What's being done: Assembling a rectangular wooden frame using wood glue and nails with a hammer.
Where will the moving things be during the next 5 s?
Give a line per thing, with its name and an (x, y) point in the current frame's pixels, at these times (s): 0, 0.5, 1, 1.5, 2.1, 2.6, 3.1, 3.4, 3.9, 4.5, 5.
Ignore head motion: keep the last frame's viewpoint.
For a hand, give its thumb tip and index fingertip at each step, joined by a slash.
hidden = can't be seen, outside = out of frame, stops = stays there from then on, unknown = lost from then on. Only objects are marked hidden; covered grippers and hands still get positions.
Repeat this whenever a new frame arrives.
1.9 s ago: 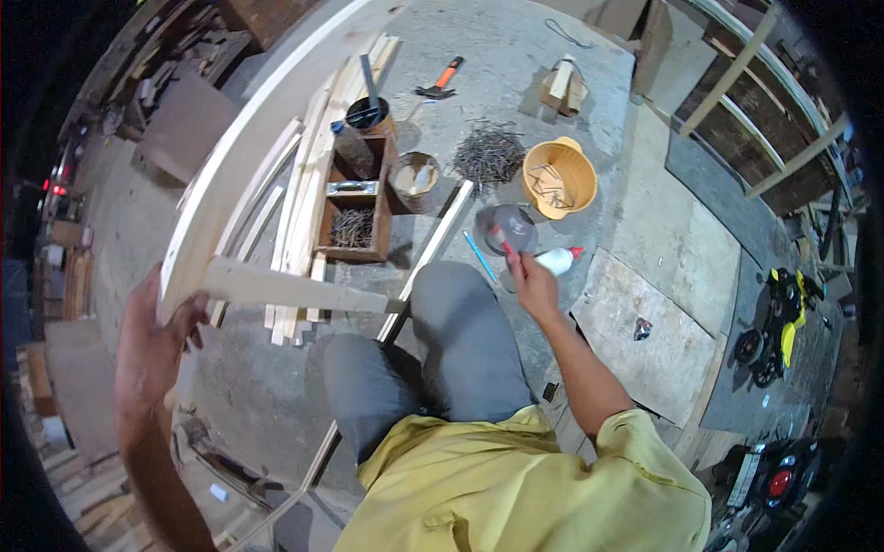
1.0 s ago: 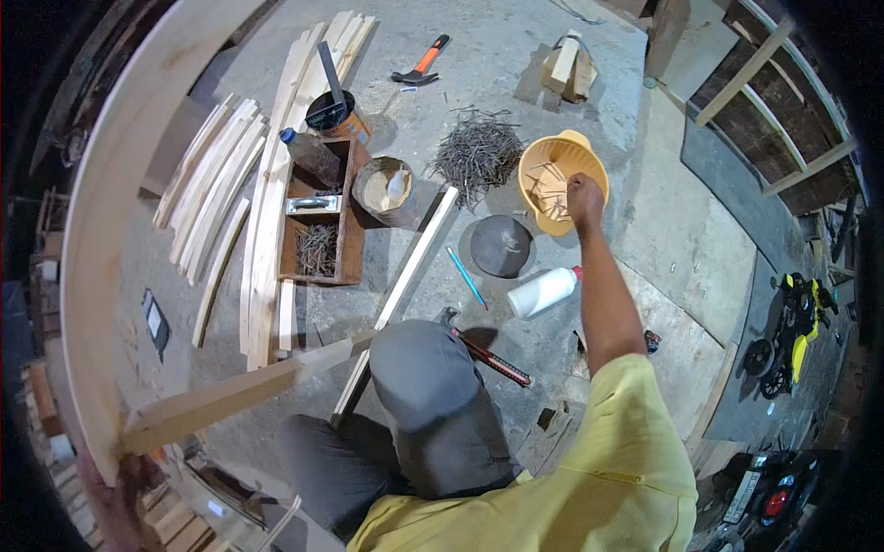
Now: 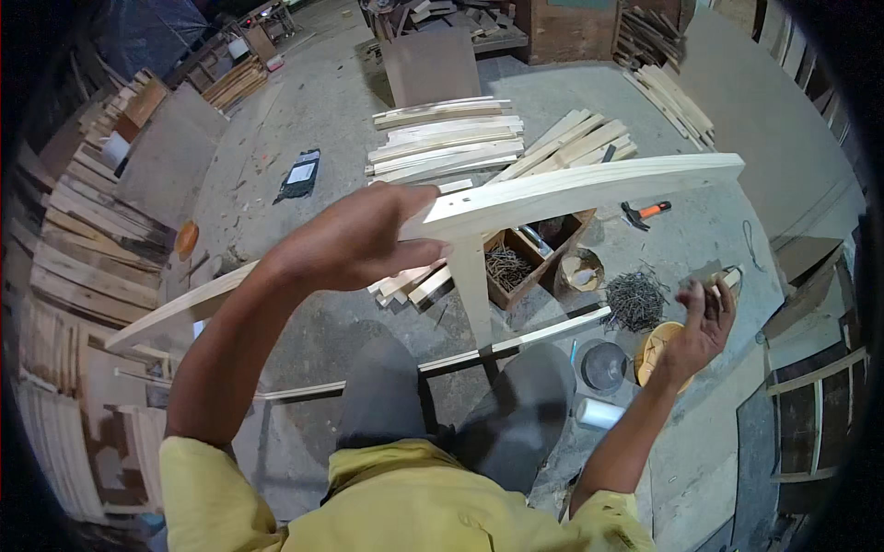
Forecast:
red-handled claw hammer: hidden hidden hidden hidden hidden (576, 395) (646, 301) hidden hidden (561, 187) (738, 357)
wooden frame with curved rail: (401, 225) (331, 256) (325, 260) (327, 263) (334, 260) (339, 224) (344, 256) (351, 274) (355, 283) (354, 281) (342, 279)
steel nail: (695, 293) (453, 191) (454, 200) (493, 226) stops
left hand: (451, 252)/(442, 215) (440, 250)/(424, 223) (448, 255)/(430, 226) (450, 255)/(439, 222) (456, 255)/(447, 211) (482, 218)/(482, 207) (499, 235)/(505, 239) (516, 256)/(511, 238) (524, 264)/(518, 248) (521, 268)/(519, 245) (532, 271)/(523, 243)
right hand: (695, 296)/(713, 285) (466, 180)/(483, 151) (470, 190)/(478, 157) (571, 244)/(562, 204) (552, 431)/(557, 429) (575, 421)/(583, 418) (667, 350)/(690, 290) unknown

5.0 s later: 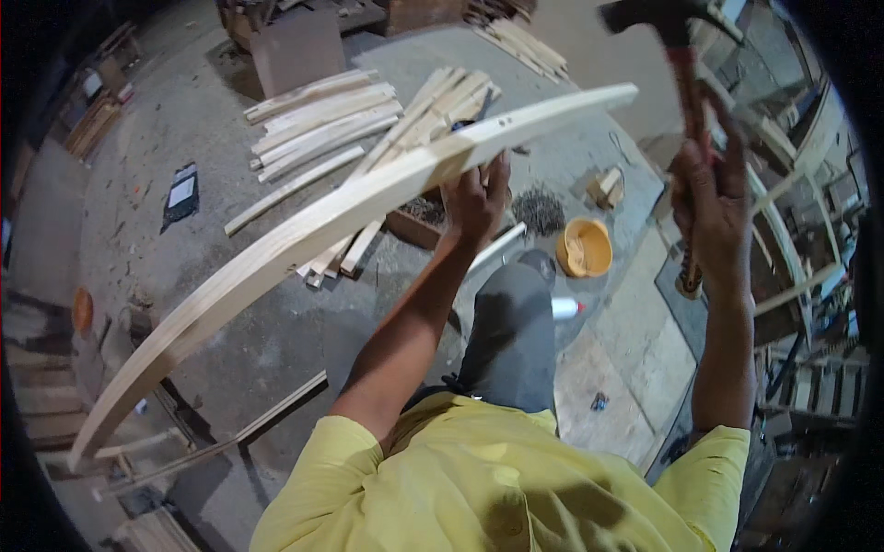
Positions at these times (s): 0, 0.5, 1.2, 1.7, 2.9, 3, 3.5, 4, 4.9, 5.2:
red-handled claw hammer: (688, 117) (662, 293) (576, 330) (536, 344) (536, 344) (536, 344) (536, 344) hidden hidden hidden
wooden frame with curved rail: (318, 228) (348, 200) (456, 133) (434, 78) (433, 36) (436, 34) (465, 143) (288, 255) (107, 473) (107, 473)
steel nail: hidden hidden hidden hidden hidden hidden (604, 204) (518, 192) (159, 508) (107, 501)
steel nail: hidden hidden hidden hidden hidden hidden hidden hidden (161, 503) (157, 521)
left hand: (504, 161)/(488, 145) (509, 160)/(496, 155) (456, 168)/(464, 162) (433, 170)/(431, 171) (454, 169)/(443, 181) (462, 177)/(442, 185) (437, 186)/(428, 178) (513, 169)/(503, 176) (165, 503)/(147, 490) (151, 526)/(152, 522)
right hand: (690, 152)/(696, 103) (657, 305)/(664, 299) (523, 337)/(521, 334) (590, 255)/(590, 255) (576, 251)/(575, 251) (576, 253)/(576, 254) (604, 210)/(600, 212) (517, 198)/(510, 195) (177, 481)/(170, 475) (122, 479)/(101, 471)

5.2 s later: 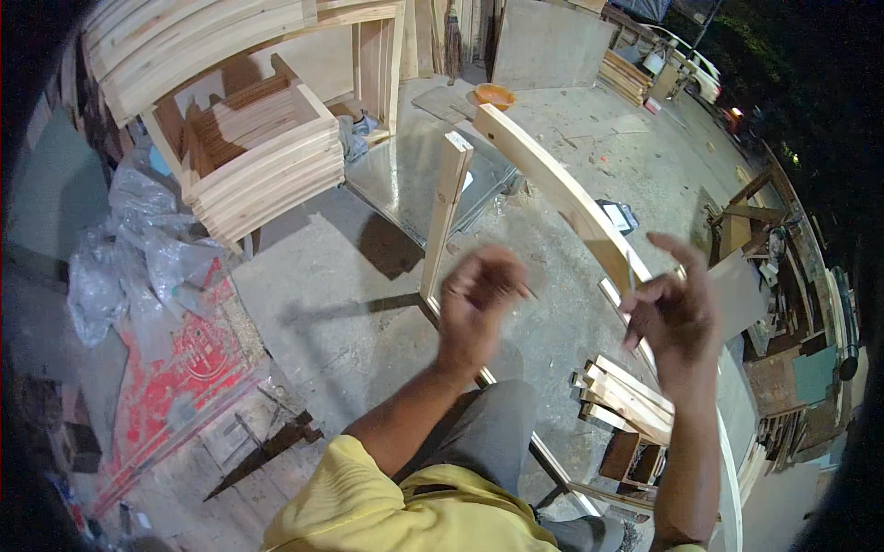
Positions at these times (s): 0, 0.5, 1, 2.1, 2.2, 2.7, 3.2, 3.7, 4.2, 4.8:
wooden frame with curved rail: (622, 262) (618, 241) (575, 214) (559, 206) (558, 204) (580, 229) (583, 246) (679, 315) (659, 322) (631, 353)
steel nail: (631, 272) (549, 122) (494, 101) hidden hidden (483, 90) (483, 90) (483, 90) hidden hidden
left hand: (515, 272)/(514, 272) (463, 92)/(470, 101) (469, 97)/(468, 110) (459, 93)/(459, 107) (458, 94)/(458, 107) (424, 132)/(437, 133) (462, 136)/(463, 127) (460, 137)/(463, 129) (478, 107)/(481, 115) (448, 89)/(457, 95)
right hand: (632, 302)/(636, 266) (561, 124)/(552, 117) (509, 87)/(513, 99) (498, 89)/(506, 96) (493, 92)/(504, 93) (498, 150)/(508, 129) (495, 148)/(500, 125) (513, 166)/(514, 128) (517, 174)/(515, 134) unknown

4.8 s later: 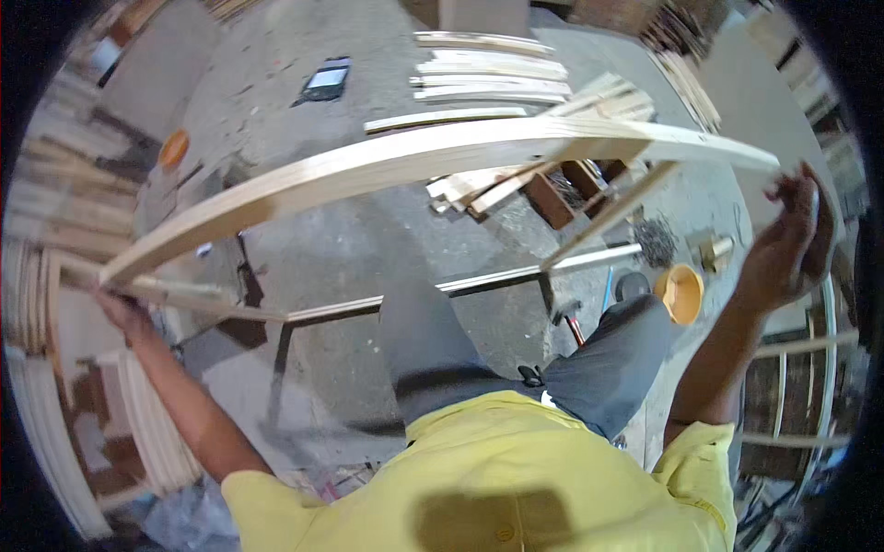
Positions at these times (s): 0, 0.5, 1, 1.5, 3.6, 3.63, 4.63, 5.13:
red-handled claw hammer: (573, 327) (573, 327) (575, 330) (578, 299) (354, 364) stops
wooden frame with curved rail: (414, 155) (431, 156) (399, 201) (370, 126) (146, 218) (146, 218) (141, 227) (141, 229)
left hand: (94, 282)/(105, 265) (90, 281)/(103, 266) (89, 286)/(98, 269) (89, 259)/(104, 242) (125, 237)/(122, 230) stops
right hand: (802, 190)/(798, 166) (651, 319)/(649, 316) (578, 341)/(583, 333) (590, 309)/(594, 307) (121, 243)/(130, 219) stops

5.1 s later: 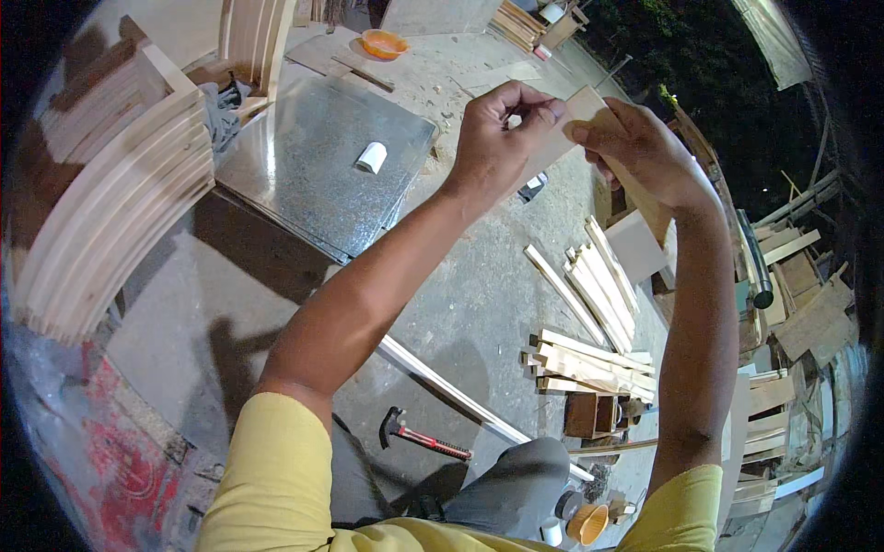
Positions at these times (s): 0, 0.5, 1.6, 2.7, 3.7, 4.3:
wooden frame with curved rail: (656, 221) (658, 228) (721, 321) (754, 329) (659, 248) (648, 240)
left hand: (558, 111)/(557, 113) (566, 112)/(568, 106) (523, 205)/(504, 148) (528, 205)/(521, 146) (585, 197)/(562, 181) (576, 188)/(558, 183)
right hand: (576, 132)/(587, 145) (576, 139)/(584, 142) (575, 193)/(599, 180) (567, 202)/(604, 194) (619, 273)/(669, 182) (421, 449)/(420, 439)

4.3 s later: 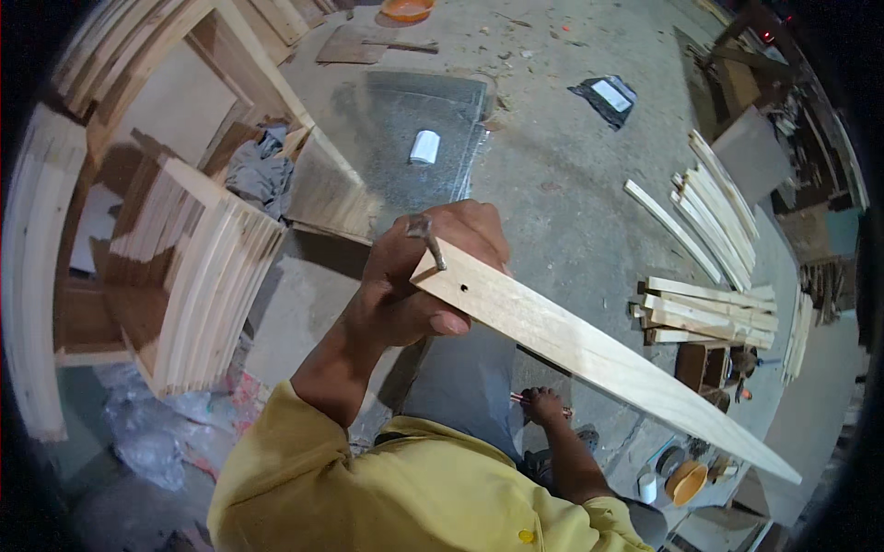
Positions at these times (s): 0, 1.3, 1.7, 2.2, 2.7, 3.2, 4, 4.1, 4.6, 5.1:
red-handled claw hammer: (532, 402) hidden hidden hidden (826, 395) (751, 461) (796, 369) hidden hidden hidden
wooden frame with curved rail: (601, 359) (640, 376) (643, 395) (628, 374) (619, 371) (609, 373) (628, 391) (628, 392) (633, 381) (628, 375)
left hand: (450, 347)/(494, 278) (500, 314)/(516, 258) (497, 318)/(509, 268) (504, 313)/(504, 272) (506, 320)/(511, 273) (518, 319)/(520, 266) (516, 314)/(516, 270) (515, 314)/(517, 270) (520, 309)/(519, 261) (491, 284)/(505, 255)

